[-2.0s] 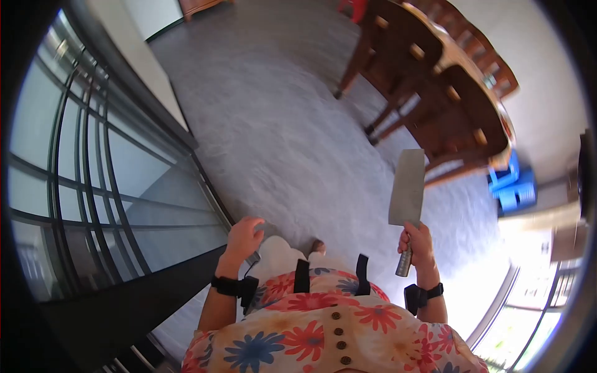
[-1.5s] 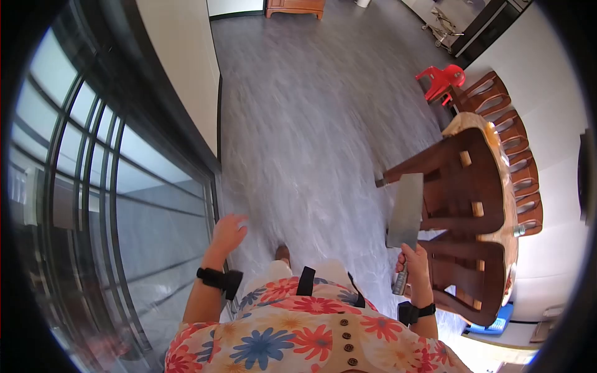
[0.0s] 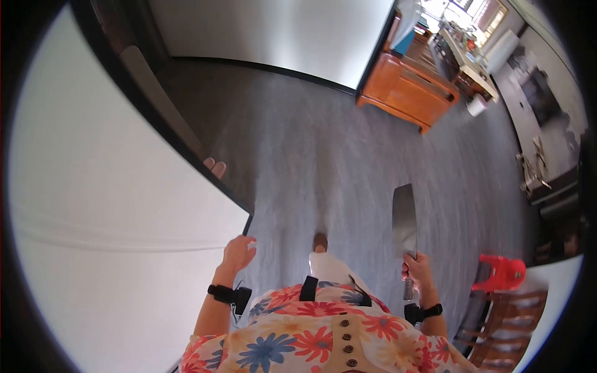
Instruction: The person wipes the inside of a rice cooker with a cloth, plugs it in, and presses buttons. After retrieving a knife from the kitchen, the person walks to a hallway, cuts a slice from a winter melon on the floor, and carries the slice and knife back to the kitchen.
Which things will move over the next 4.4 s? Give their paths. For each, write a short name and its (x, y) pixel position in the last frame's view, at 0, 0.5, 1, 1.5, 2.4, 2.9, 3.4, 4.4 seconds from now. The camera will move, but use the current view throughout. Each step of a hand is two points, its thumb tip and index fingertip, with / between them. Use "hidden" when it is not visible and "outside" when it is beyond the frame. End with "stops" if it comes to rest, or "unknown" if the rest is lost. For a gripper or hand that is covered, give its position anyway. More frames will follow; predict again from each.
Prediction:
steel cleaver: (404, 225) (312, 77) (270, 36) (217, 25) (145, 35) (120, 47) (110, 48) (107, 50)
gray mesh door curtain: hidden (112, 58) (112, 58) (112, 58) (112, 58) (112, 58) (100, 59) (92, 73)
left hand: (253, 250)/(254, 242) (250, 172)/(249, 168) (226, 117)/(223, 117) (190, 84)/(189, 86) (139, 66)/(138, 69) (113, 62)/(112, 63) (102, 48)/(101, 49) (89, 64)/(87, 65)
right hand: (405, 255)/(405, 261) (329, 91)/(334, 96) (284, 39)/(288, 41) (228, 23)/(232, 25) (154, 29)/(157, 28) (126, 41)/(129, 40) (116, 41)/(117, 40) (112, 46)/(113, 46)

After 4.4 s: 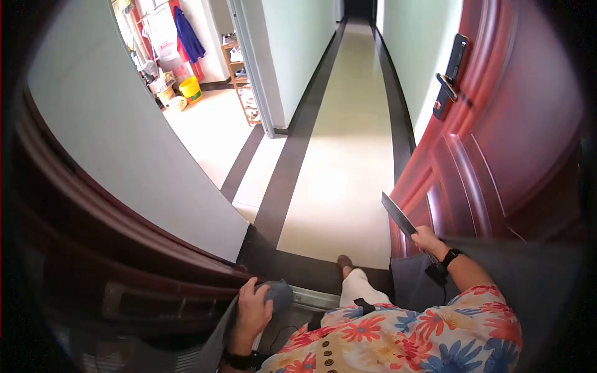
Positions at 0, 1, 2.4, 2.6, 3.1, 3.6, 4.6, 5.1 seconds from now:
steel cleaver: (399, 216) (338, 161) (264, 115) (253, 109) (231, 103) (219, 92) (197, 74) (190, 74)
gray mesh door curtain: (271, 300) (275, 275) hidden hidden hidden hidden hidden hidden
left hand: (270, 302)/(268, 288) (279, 276)/(270, 281) (289, 238)/(293, 245) (286, 212)/(287, 218) (229, 172)/(229, 180) (180, 136)/(180, 141) (162, 110)/(162, 112) (166, 100)/(166, 102)
right hand: (413, 235)/(414, 239) (352, 163)/(352, 166) (274, 107)/(276, 107) (264, 102)/(266, 103) (239, 99)/(241, 99) (225, 89)/(225, 89) (200, 73)/(201, 73) (193, 71)/(194, 71)

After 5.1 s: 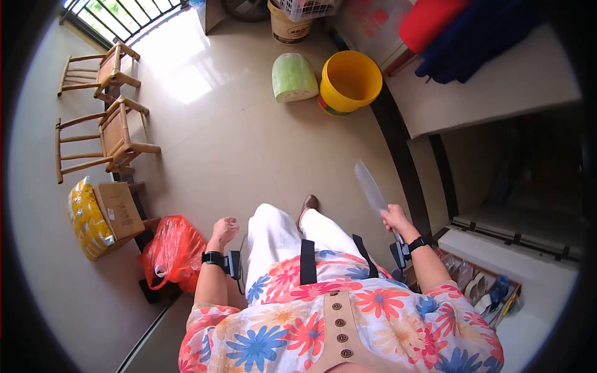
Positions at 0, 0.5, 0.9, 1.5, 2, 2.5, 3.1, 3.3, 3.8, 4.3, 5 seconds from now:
steel cleaver: (371, 190) (345, 118) (327, 118) (308, 128) (309, 125) (309, 125) (317, 118) (322, 104) (318, 98) (289, 98) (283, 75)
left hand: (238, 228)/(236, 224) (245, 124)/(245, 122) (282, 90)/(279, 89) (303, 89)/(293, 73) (302, 91)/(296, 72) (289, 91)/(284, 72) (290, 90)/(287, 72) (289, 89)/(286, 70) (285, 89)/(285, 70) (259, 81)/(270, 64) (270, 90)/(257, 79)
right hand: (383, 213)/(384, 215) (351, 134)/(352, 138) (331, 130)/(332, 133) (312, 135)/(315, 138) (315, 131)/(316, 133) (314, 130)/(316, 131) (317, 121)/(320, 125) (321, 107)/(323, 111) (319, 101)/(320, 104) (292, 102)/(294, 104) (292, 81)/(293, 81)

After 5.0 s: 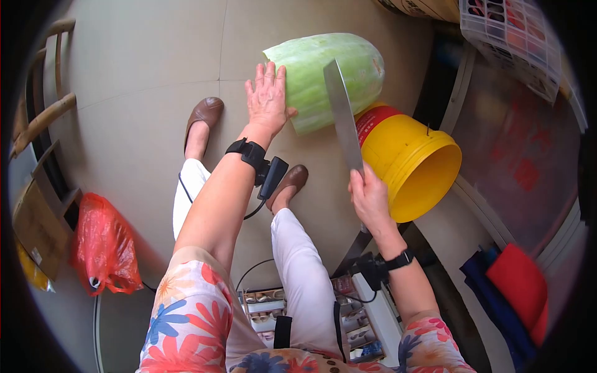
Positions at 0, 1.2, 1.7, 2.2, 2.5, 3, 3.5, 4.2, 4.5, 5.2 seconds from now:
steel cleaver: (344, 121) (307, 83) (307, 82) (304, 82) (302, 77) (293, 55) (273, 36) (300, 70) (299, 70) (310, 108)
large green winter melon: (326, 79) hidden hidden (320, 69) (319, 66) (313, 55) (306, 46) (316, 55) (317, 58) (311, 61)
right hand: (353, 174)/(353, 161) (324, 130)/(324, 120) (325, 129)/(325, 119) (319, 129)/(321, 120) (315, 123)/(321, 118) (306, 92)/(315, 95) (291, 69)/(296, 77) (324, 106)/(331, 109) (322, 109)/(325, 106) (320, 136)/(326, 133)

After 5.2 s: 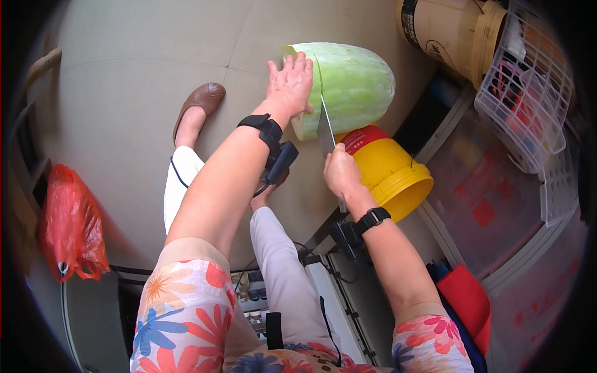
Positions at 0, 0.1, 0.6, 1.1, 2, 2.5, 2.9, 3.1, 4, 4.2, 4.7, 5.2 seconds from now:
steel cleaver: (327, 129) (328, 132) (324, 139) (323, 148) (341, 137) (341, 132) (343, 128) (344, 86) (316, 77) (307, 62) (297, 59) (301, 63)
large green winter melon: (343, 87) (343, 88) (344, 88) (347, 89) (358, 78) (352, 68) (351, 68) (352, 75) (337, 82) (333, 75) (324, 73) (325, 74)
left hand: (306, 109)/(306, 61) (306, 112)/(307, 63) (304, 108)/(308, 59) (309, 102)/(310, 59) (316, 87)/(322, 27) (316, 85)/(315, 27) (316, 89)/(312, 28) (314, 105)/(314, 44) (309, 114)/(300, 67) stops
right hand: (332, 158)/(336, 155) (332, 161)/(336, 159) (331, 167)/(333, 160) (329, 176)/(331, 172) (351, 183)/(352, 176) (349, 174)/(354, 173) (351, 175)/(355, 175) (352, 137)/(358, 139) (328, 116)/(334, 117) (323, 95)/(331, 102) (316, 95)/(328, 92) (319, 100)/(330, 100)

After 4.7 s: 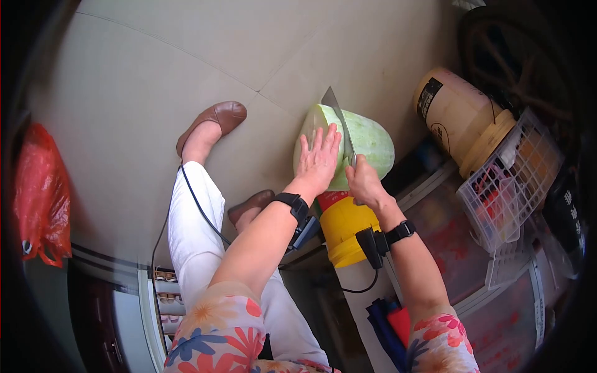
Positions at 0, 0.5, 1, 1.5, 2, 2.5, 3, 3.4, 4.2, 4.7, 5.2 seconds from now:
steel cleaver: (340, 124) (340, 126) (342, 162) (340, 167) (336, 174) (329, 196) (323, 198) (313, 196) (303, 181) (299, 171) (295, 167)
large green winter melon: (357, 145) (358, 145) (358, 146) (359, 146) (358, 151) (357, 154) (357, 155) (355, 159) (353, 164) stops
right hand: (349, 167)/(355, 163) (346, 168)/(352, 167) (341, 182)/(348, 181) (335, 179)/(341, 178) (336, 191)/(339, 188) (329, 214)/(333, 211) (318, 219)/(324, 218) (307, 211)/(313, 211) (299, 200)/(302, 198) (297, 191)/(298, 187) (290, 185)/(295, 180)

